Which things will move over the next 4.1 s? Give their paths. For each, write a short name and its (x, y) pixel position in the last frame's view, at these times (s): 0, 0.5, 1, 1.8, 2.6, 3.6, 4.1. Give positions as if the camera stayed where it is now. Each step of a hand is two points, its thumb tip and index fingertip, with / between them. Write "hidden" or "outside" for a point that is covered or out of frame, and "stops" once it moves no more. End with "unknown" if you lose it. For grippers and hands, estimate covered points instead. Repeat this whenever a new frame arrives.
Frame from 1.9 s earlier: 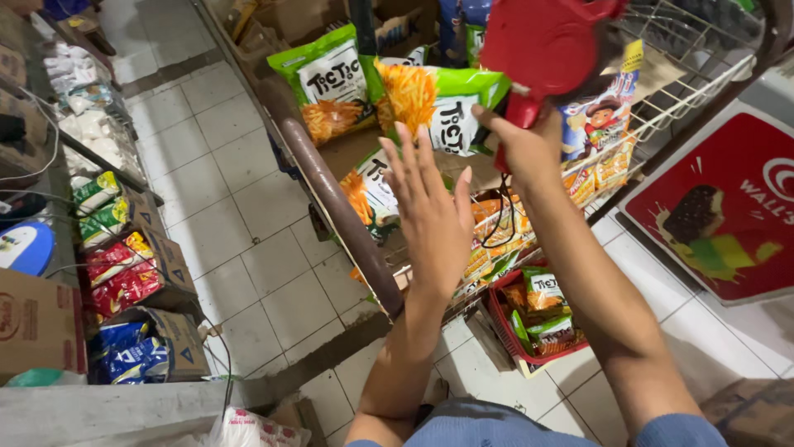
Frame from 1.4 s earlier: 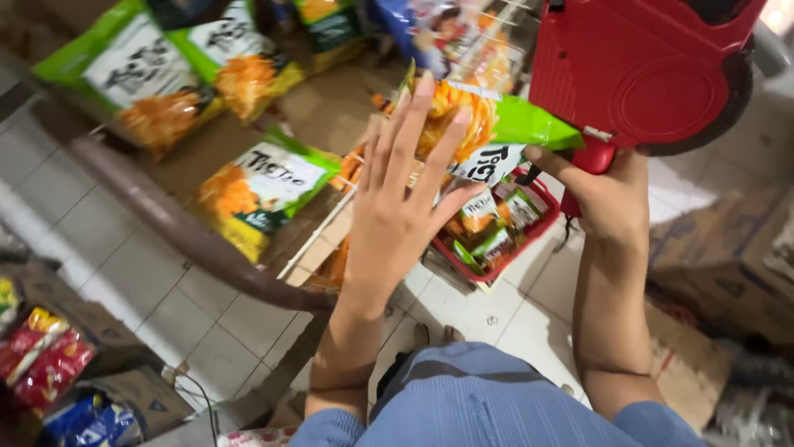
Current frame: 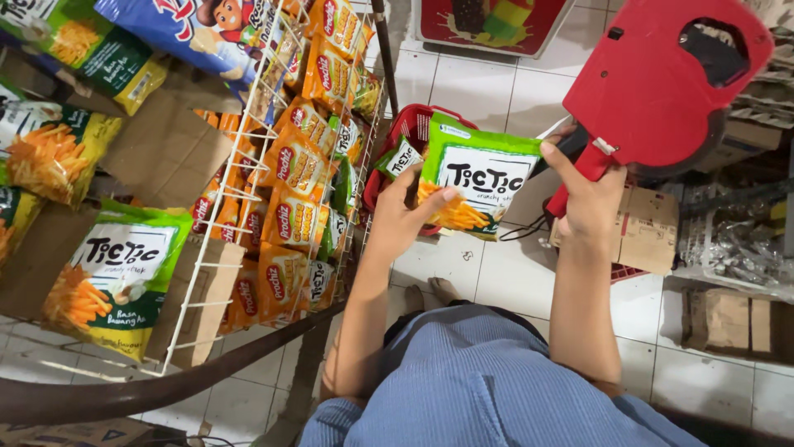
red price label gun: (658, 89) (522, 169) (480, 188) (474, 187) (582, 111) (554, 98) (461, 18)
green TicTic snack bag: (475, 178) (424, 139) (426, 133) (415, 126) (462, 152) (457, 133) (383, 198)
left hand: (451, 192)/(441, 167) (409, 160)/(396, 147) (412, 156)/(397, 145) (403, 151)/(386, 140) (430, 168)/(417, 143) (418, 185)/(368, 142) (362, 225)/(323, 172)
right hand: (544, 149)/(575, 126) (484, 217)/(490, 207) (458, 231)/(464, 216) (453, 232)/(456, 223) (494, 185)/(523, 152) (495, 144)/(510, 136) (412, 124)/(418, 108)

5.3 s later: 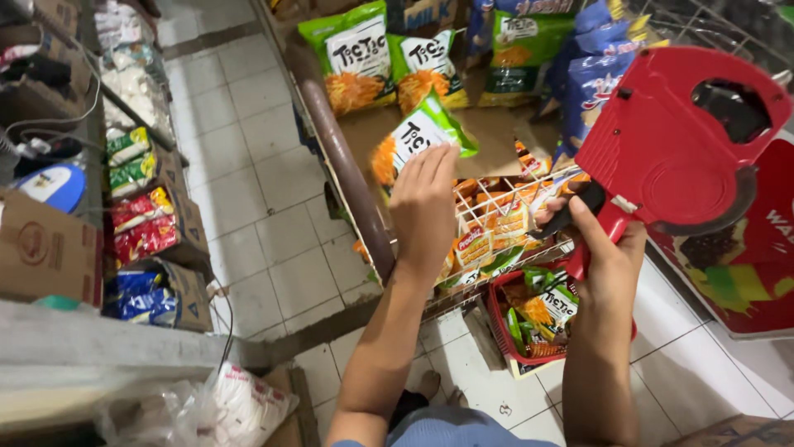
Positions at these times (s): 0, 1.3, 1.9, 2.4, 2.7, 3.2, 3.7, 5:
red price label gun: (680, 143) outside outside (793, 360) outside (751, 388) (665, 351) (729, 374)
green TicTic snack bag: (419, 143) (685, 310) (663, 316) (669, 316) (692, 318) (656, 273) (659, 271) (649, 261)
left hand: (446, 167)/(451, 148) (663, 312)/(649, 274) (722, 291)/(725, 267) (728, 268)/(721, 259) (645, 300)/(635, 257) (621, 290)/(612, 257) (625, 293)/(620, 260) (619, 281)/(609, 252)
right hand: (576, 201)/(581, 182) (677, 350)/(719, 343) (659, 362)/(714, 350) (653, 369)/(711, 358) (680, 372)/(743, 374) (667, 388)/(678, 380) (613, 364)/(624, 359) (637, 391)/(645, 380)

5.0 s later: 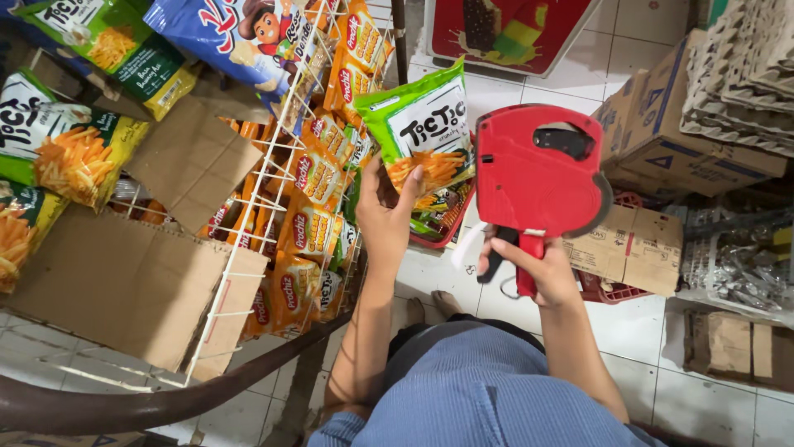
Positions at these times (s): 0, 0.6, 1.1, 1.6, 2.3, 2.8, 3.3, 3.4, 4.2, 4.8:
red price label gun: (540, 171) (543, 189) (479, 205) (605, 139) (598, 152) (578, 111) (542, 79) (517, 57) outside outside
green TicTic snack bag: (422, 133) (427, 136) (408, 135) (458, 156) (476, 187) (470, 139) (444, 216) stops
left hand: (415, 173)/(391, 153) (425, 174)/(397, 151) (403, 172)/(375, 150) (435, 190)/(418, 161) (482, 186)/(432, 156) (389, 181)/(379, 162) (384, 197)/(356, 165) (377, 201)/(345, 163) (130, 74)/(27, 108) (135, 100)/(37, 104)
right hand: (496, 245)/(497, 228) (490, 236)/(496, 224) (467, 253)/(472, 237) (510, 206)/(535, 179) (509, 219)/(531, 194) (515, 152)/(540, 139) (488, 155)/(492, 143) (465, 152)/(470, 135) (119, 52)/(114, 21) (133, 49)/(134, 32)

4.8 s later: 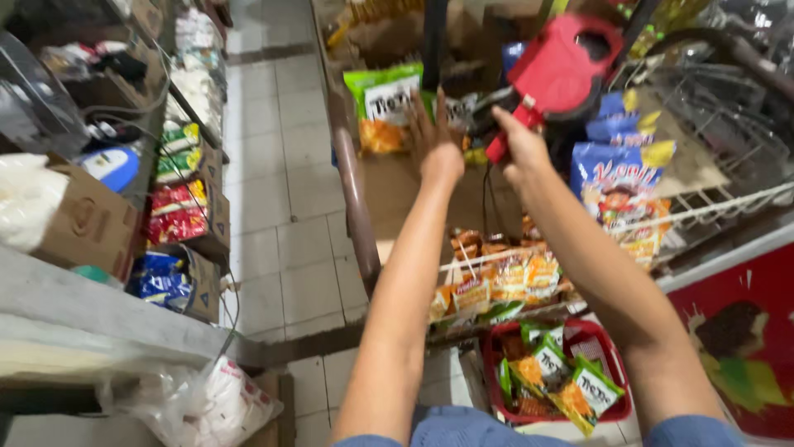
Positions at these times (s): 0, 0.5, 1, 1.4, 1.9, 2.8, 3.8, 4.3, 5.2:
red price label gun: (561, 68) (557, 97) (549, 104) (531, 107) (501, 89) (702, 347) outside outside outside
green TicTic snack bag: (386, 109) (386, 109) (385, 86) (386, 75) (382, 110) (545, 105) (680, 316) (645, 324) (633, 378)
green TicTic snack bag: (459, 118) (459, 118) (459, 118) (446, 103) (433, 105) (637, 203) (689, 423) (654, 372) (620, 443)
left hand: (464, 126)/(438, 86) (456, 151)/(417, 113) (446, 146)/(391, 106) (427, 124)/(365, 115) (416, 136)/(361, 154) (540, 213)/(527, 153) (608, 322)/(600, 286) (580, 376)/(578, 314) (556, 408)/(566, 366)
right hand: (497, 112)/(505, 107) (495, 131)/(503, 134) (488, 124)/(495, 127) (474, 132)/(496, 135) (457, 136)/(467, 131) (611, 297)/(656, 297) outside (621, 444)/(640, 437) outside

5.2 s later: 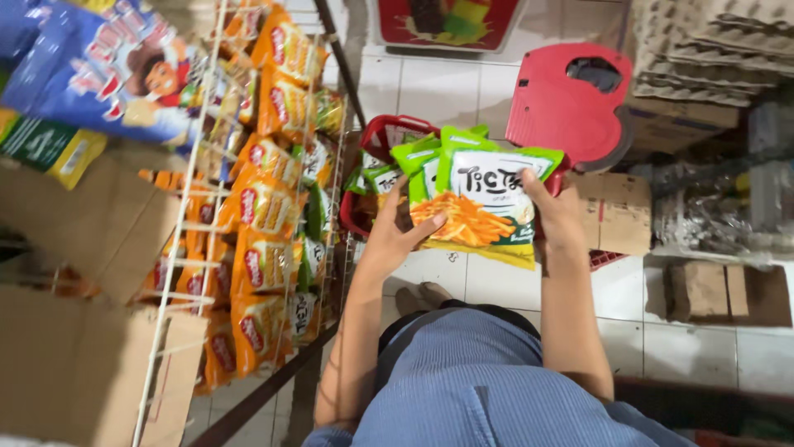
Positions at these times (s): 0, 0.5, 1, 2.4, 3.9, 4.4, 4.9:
red price label gun: (568, 108) (623, 142) (639, 145) (556, 206) (525, 173) (585, 140) (611, 149)
green TicTic snack bag: (428, 168) (461, 172) (421, 158) (374, 150) (312, 158) (329, 174) (331, 178)
green TicTic snack bag: (484, 201) (505, 219) (474, 184) (431, 144) (373, 141) (396, 160) (402, 161)
left hand: (442, 217)/(414, 172) (467, 241)/(452, 177) (456, 215)/(426, 166) (412, 193)/(363, 154) (370, 194)/(308, 168) (389, 214)/(335, 185) (391, 218)/(341, 188)
right hand: (524, 174)/(527, 159) (541, 211)/(561, 181) (551, 211)/(572, 186) (502, 253)/(501, 245) (489, 250)/(474, 226) (577, 222)/(531, 186) (586, 252)/(543, 207)

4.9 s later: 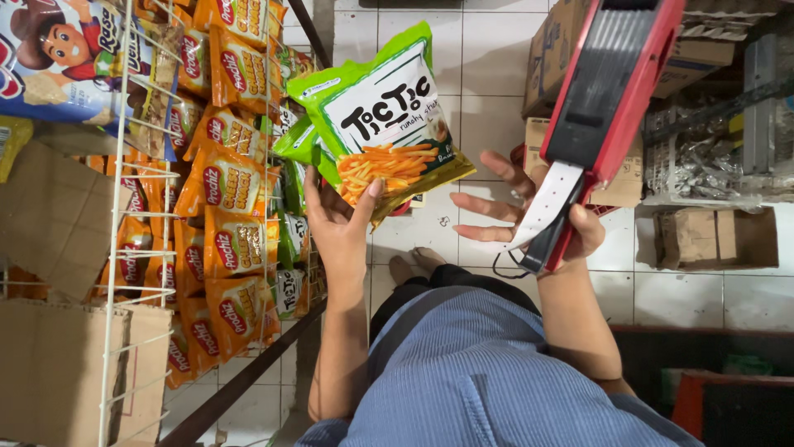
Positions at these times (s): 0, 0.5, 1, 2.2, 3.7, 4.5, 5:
red price label gun: (608, 93) (604, 107) (548, 80) (513, 89) (480, 86) (473, 160) (479, 169)
green TicTic snack bag: (306, 147) (300, 150) (329, 146) (355, 159) (414, 183) (411, 117) (407, 117)
green TicTic snack bag: (382, 124) (378, 126) (404, 128) (417, 163) (387, 123) hidden hidden
left hand: (373, 186)/(320, 157) (371, 189)/(316, 159) (391, 190)/(334, 150) (338, 174)/(379, 144) (377, 185)/(376, 172) (411, 171)/(382, 137) (410, 177)/(388, 146)
right hand: (580, 210)/(534, 164) (555, 232)/(510, 157) (480, 166)/(499, 141) (457, 186)/(471, 140) (440, 188)/(455, 142) (459, 214)/(460, 206) (456, 221)/(459, 211)

